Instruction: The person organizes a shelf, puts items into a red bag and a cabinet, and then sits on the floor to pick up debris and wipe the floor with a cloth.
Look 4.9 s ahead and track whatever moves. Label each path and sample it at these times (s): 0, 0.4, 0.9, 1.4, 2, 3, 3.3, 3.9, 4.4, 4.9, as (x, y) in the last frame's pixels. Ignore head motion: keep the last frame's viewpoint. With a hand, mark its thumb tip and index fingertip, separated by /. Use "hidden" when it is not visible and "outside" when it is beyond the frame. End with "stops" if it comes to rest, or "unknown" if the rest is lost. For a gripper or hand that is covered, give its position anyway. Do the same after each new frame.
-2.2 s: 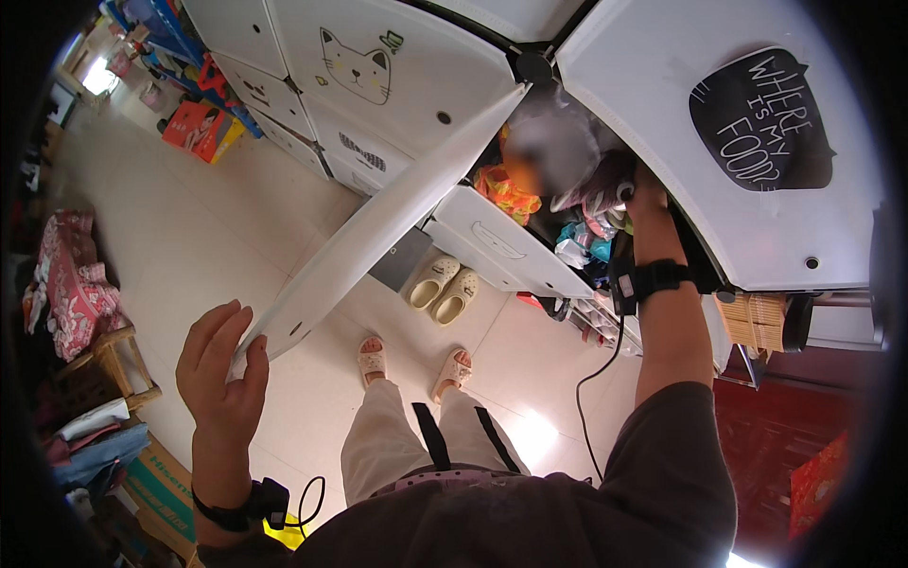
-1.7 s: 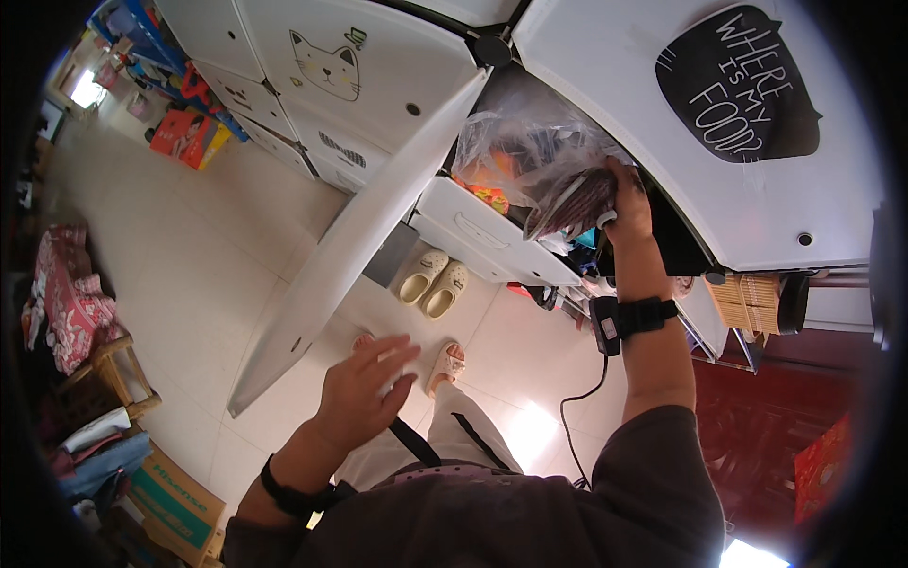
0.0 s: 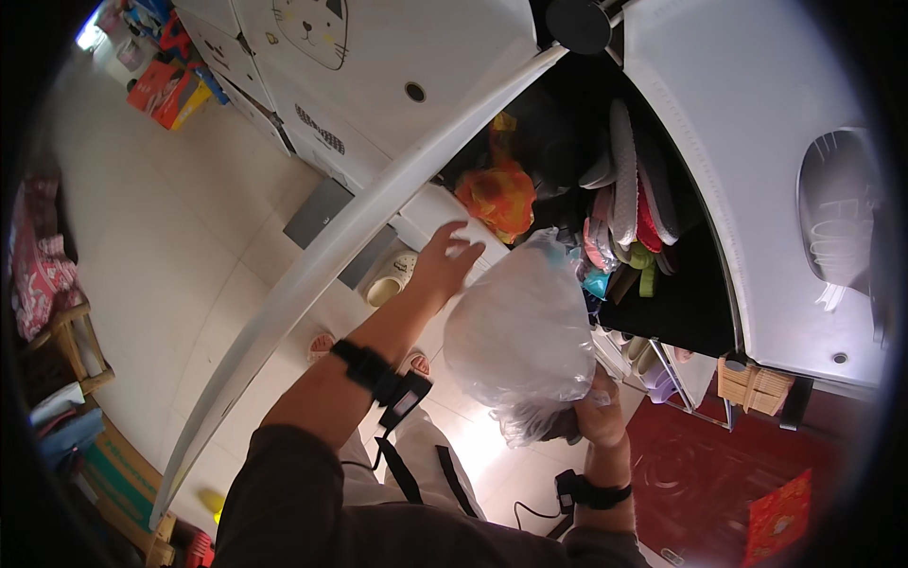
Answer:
plain white cabinet door: (324, 263) (324, 263) (324, 263) (324, 263) (324, 263) (324, 263) (324, 263) (360, 310) (458, 337) (585, 260)
large clear plastic bag: (521, 329) (467, 381) (548, 273) (538, 136) (557, 147) stops
purple cloth with gray trim: (546, 423) (493, 440) (535, 371) (564, 139) (492, 254) (358, 374) (353, 434) (245, 392) (405, 470) (583, 355)
crumpled white tissue: hidden hidden (388, 351) (338, 388) (363, 388) (338, 416) (312, 433) (230, 481) (367, 509) (539, 393)
left hand: (481, 255)/(464, 228) (444, 382)/(463, 363) (383, 319)/(394, 304) (343, 362)/(348, 350) (360, 356)/(383, 341) (345, 368)/(364, 357) (350, 472)/(349, 415) (263, 432)/(275, 403) (412, 475)/(424, 420) (591, 353)/(588, 342)
right hand: (573, 386)/(564, 361) (486, 390)/(499, 350) (528, 291)/(545, 247) (583, 88)/(599, 83) (481, 268)/(499, 241) (583, 202)/(626, 211) (570, 303)/(580, 284) (531, 317)/(534, 298) (558, 278)/(559, 272) (637, 405)/(641, 389)

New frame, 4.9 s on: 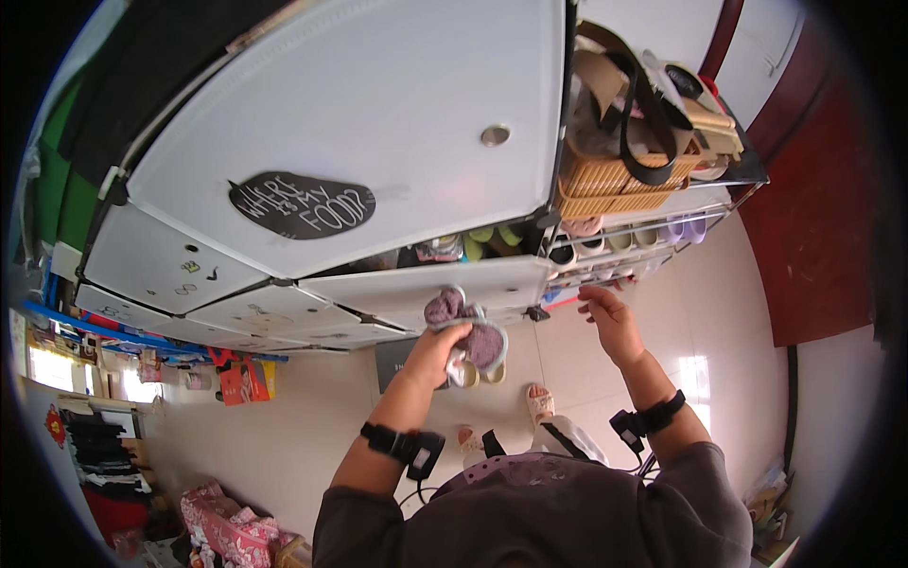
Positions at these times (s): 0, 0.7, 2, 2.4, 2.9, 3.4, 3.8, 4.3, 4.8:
white cabinet door with WHERE IS MY FOOD sticker: (348, 170) (341, 152) (201, 439) stops
purple cloth with gray trim: (468, 329) (401, 391) (377, 446) (378, 443) (388, 454) (380, 383) (378, 363) (347, 341) (319, 405)
crumpled white tissue: (457, 369) hidden (383, 486) (386, 471) (389, 450) (394, 425) (395, 403) (371, 369) hidden
red plastic bag with black lettering: hidden hidden (284, 114) (274, 119) (303, 79) (267, 162) (296, 154) (381, 252) (389, 362)
left hand: (466, 326)/(469, 320) (395, 391)/(404, 376) (361, 457)/(366, 432) (360, 456)/(371, 433) (390, 465)/(388, 440) (377, 388)/(379, 373) (375, 366)/(376, 354) (332, 347)/(340, 308) (332, 378)/(311, 333)
right hand: (588, 302)/(581, 289) (494, 181)/(505, 138) (464, 209)/(488, 140) (334, 117)/(323, 40) (358, 26)/(375, 9) (380, 206)/(344, 154) (338, 91)/(358, 54) (488, 243)/(459, 204) (481, 343)/(444, 315)

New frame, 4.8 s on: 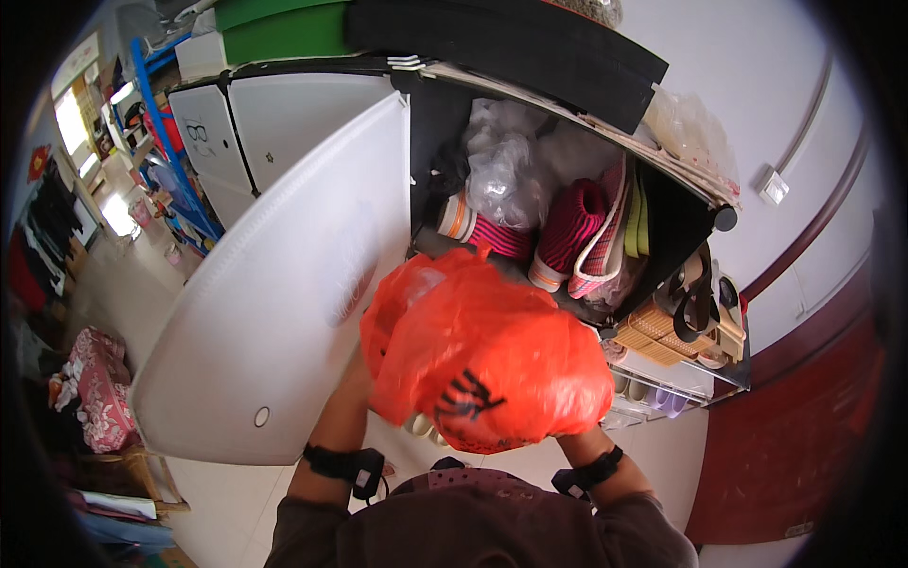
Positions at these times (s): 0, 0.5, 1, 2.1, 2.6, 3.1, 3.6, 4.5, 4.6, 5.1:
purple cloth with gray trim: (376, 358) (319, 396) (320, 421) (329, 378) (350, 395) (375, 405) (403, 414) (314, 460) (322, 452) (327, 393)
red plastic bag with black lettering: (485, 355) (435, 386) (404, 417) (437, 406) (453, 405) (473, 392) (495, 406) (443, 479) (438, 480) (463, 388)
small clear plastic bag bundle: (508, 185) (508, 185) (501, 181) (675, 442) (746, 306) (721, 281) (724, 292) stops
left hand: (419, 343)/(413, 300) (315, 404)/(321, 383) (346, 438)/(335, 414) (352, 412)/(338, 373) (368, 414)/(365, 398) (411, 426)/(389, 394) (433, 438)/(419, 404) (346, 497)/(327, 466) (343, 484)/(335, 458) (353, 389)/(341, 364)
right hand: (548, 377)/(519, 350) (519, 353)/(499, 321) (510, 180)/(523, 173) (707, 451)/(710, 436) (768, 311)/(767, 313) (732, 274)/(744, 270) (563, 438)/(582, 349) (535, 493)/(522, 461) (509, 491)/(497, 460) (541, 401)/(545, 373)

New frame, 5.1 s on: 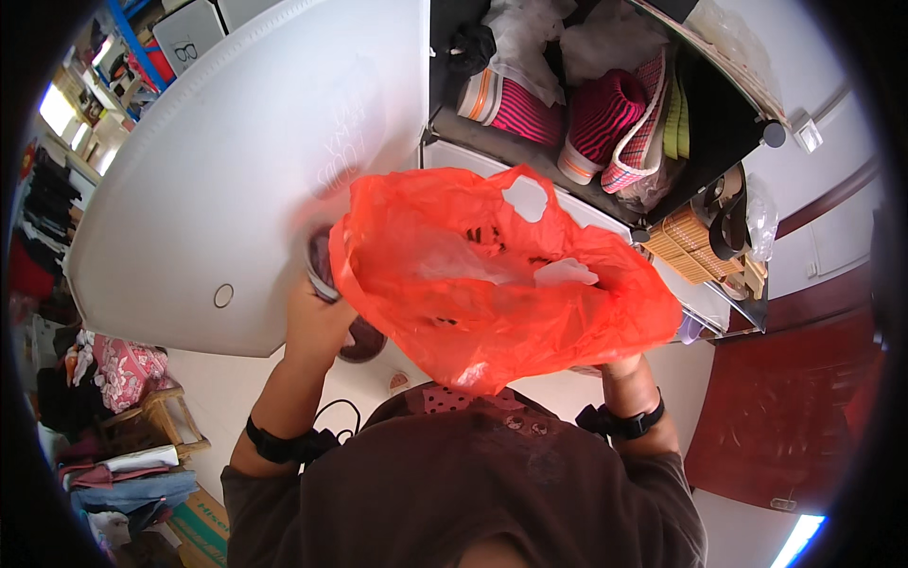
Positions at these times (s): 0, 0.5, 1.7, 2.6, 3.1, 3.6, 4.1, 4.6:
purple cloth with gray trim: (338, 291) (392, 401) (502, 371) (584, 403) (553, 367) (442, 359) (434, 360) (433, 309)
red plastic bag with black lettering: (497, 277) (495, 348) (536, 346) (535, 347) (476, 337) (466, 379) (457, 384) (503, 323)
left hand: (368, 284)/(353, 257) (443, 336)/(450, 334) (486, 404)/(509, 362) (545, 448)/(556, 445) (523, 415)/(539, 402) (459, 333)/(462, 356) (474, 338)/(474, 361) (440, 269)/(451, 267)
right hand: (579, 299)/(583, 268) (553, 396)/(553, 361) (560, 337)/(555, 324) (508, 362)/(514, 329) (523, 322)/(492, 324) (486, 400)/(468, 381) (487, 418)/(482, 352) (541, 377)/(536, 357)

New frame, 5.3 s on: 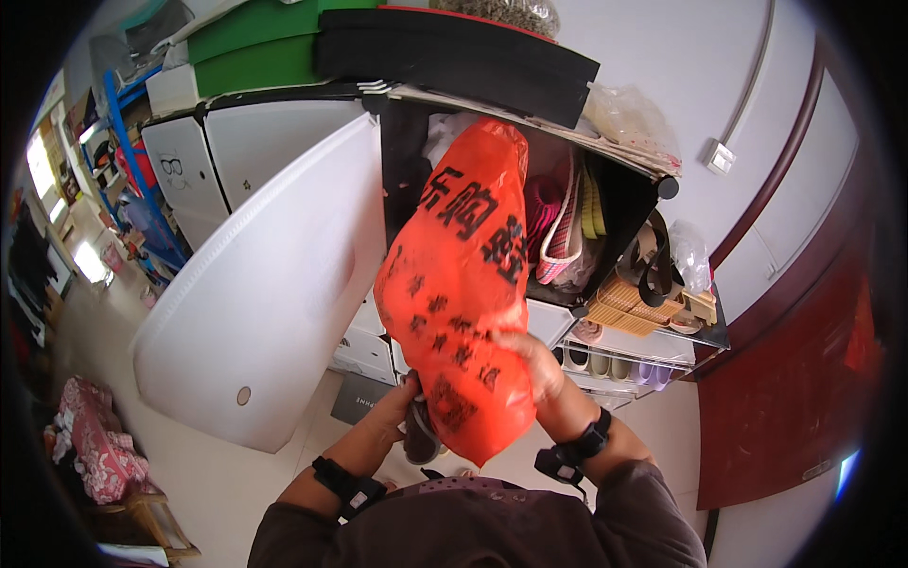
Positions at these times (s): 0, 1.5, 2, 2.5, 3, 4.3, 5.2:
purple cloth with gray trim: (420, 430) (418, 255) (490, 307) (474, 244) (449, 267) (514, 323) (503, 334)
red plastic bag with black lettering: (461, 291) (481, 189) (483, 189) (480, 166) (464, 171) hidden hidden
left hand: (411, 367)/(437, 369) (440, 257)/(436, 258) (469, 247)/(472, 258) (476, 197)/(471, 208) (467, 267)/(457, 263) (522, 333)/(515, 322) (508, 324)/(507, 307)
right hand: (499, 332)/(477, 321) (511, 208)/(563, 176) (537, 191)/(559, 198) (524, 147)/(533, 129) (516, 187)/(539, 162) (602, 363)/(596, 356) (607, 365)/(601, 361)

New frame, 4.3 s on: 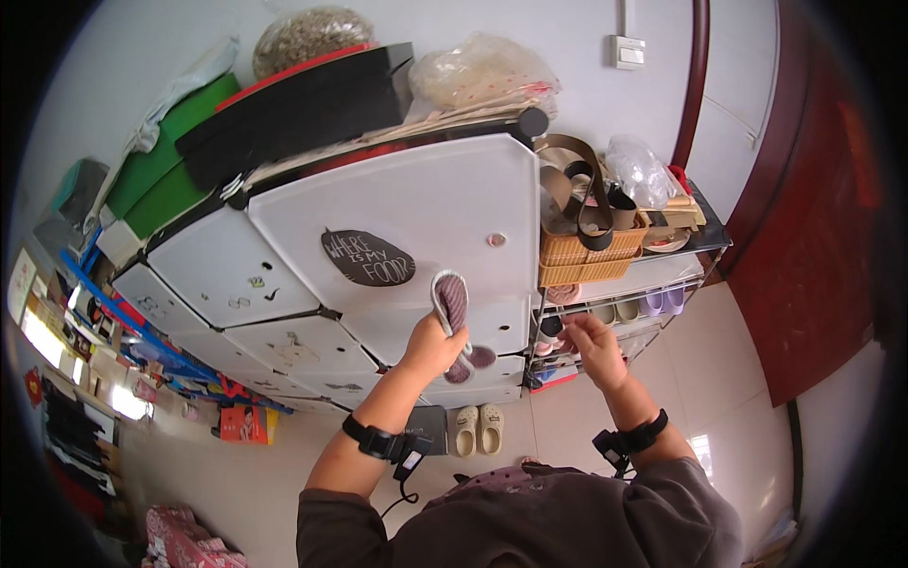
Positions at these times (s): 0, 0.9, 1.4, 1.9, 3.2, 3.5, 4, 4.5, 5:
purple cloth with gray trim: (457, 324) (456, 336) (487, 345) (531, 330) (381, 234) (302, 191) (285, 225) (194, 277) (156, 274)
crumpled white tissue: hidden hidden (476, 370) (461, 372) (359, 470) (305, 487) (264, 522) (230, 448) (212, 482)
left hand: (466, 330)/(459, 321) (456, 325)/(452, 308) (470, 319)/(486, 306) (438, 327)/(469, 324) (342, 450)/(345, 442) (285, 471)/(288, 463) (250, 509)/(250, 503) (220, 432)/(221, 426) (201, 471)/(202, 468)
right hand: (570, 325)/(561, 321) (582, 323)/(574, 321) (533, 356)/(520, 317) (573, 301)/(558, 292) (364, 244)/(335, 230) (283, 189)/(268, 161) (277, 231)/(258, 218) (193, 288)/(175, 282) (153, 280)/(142, 272)

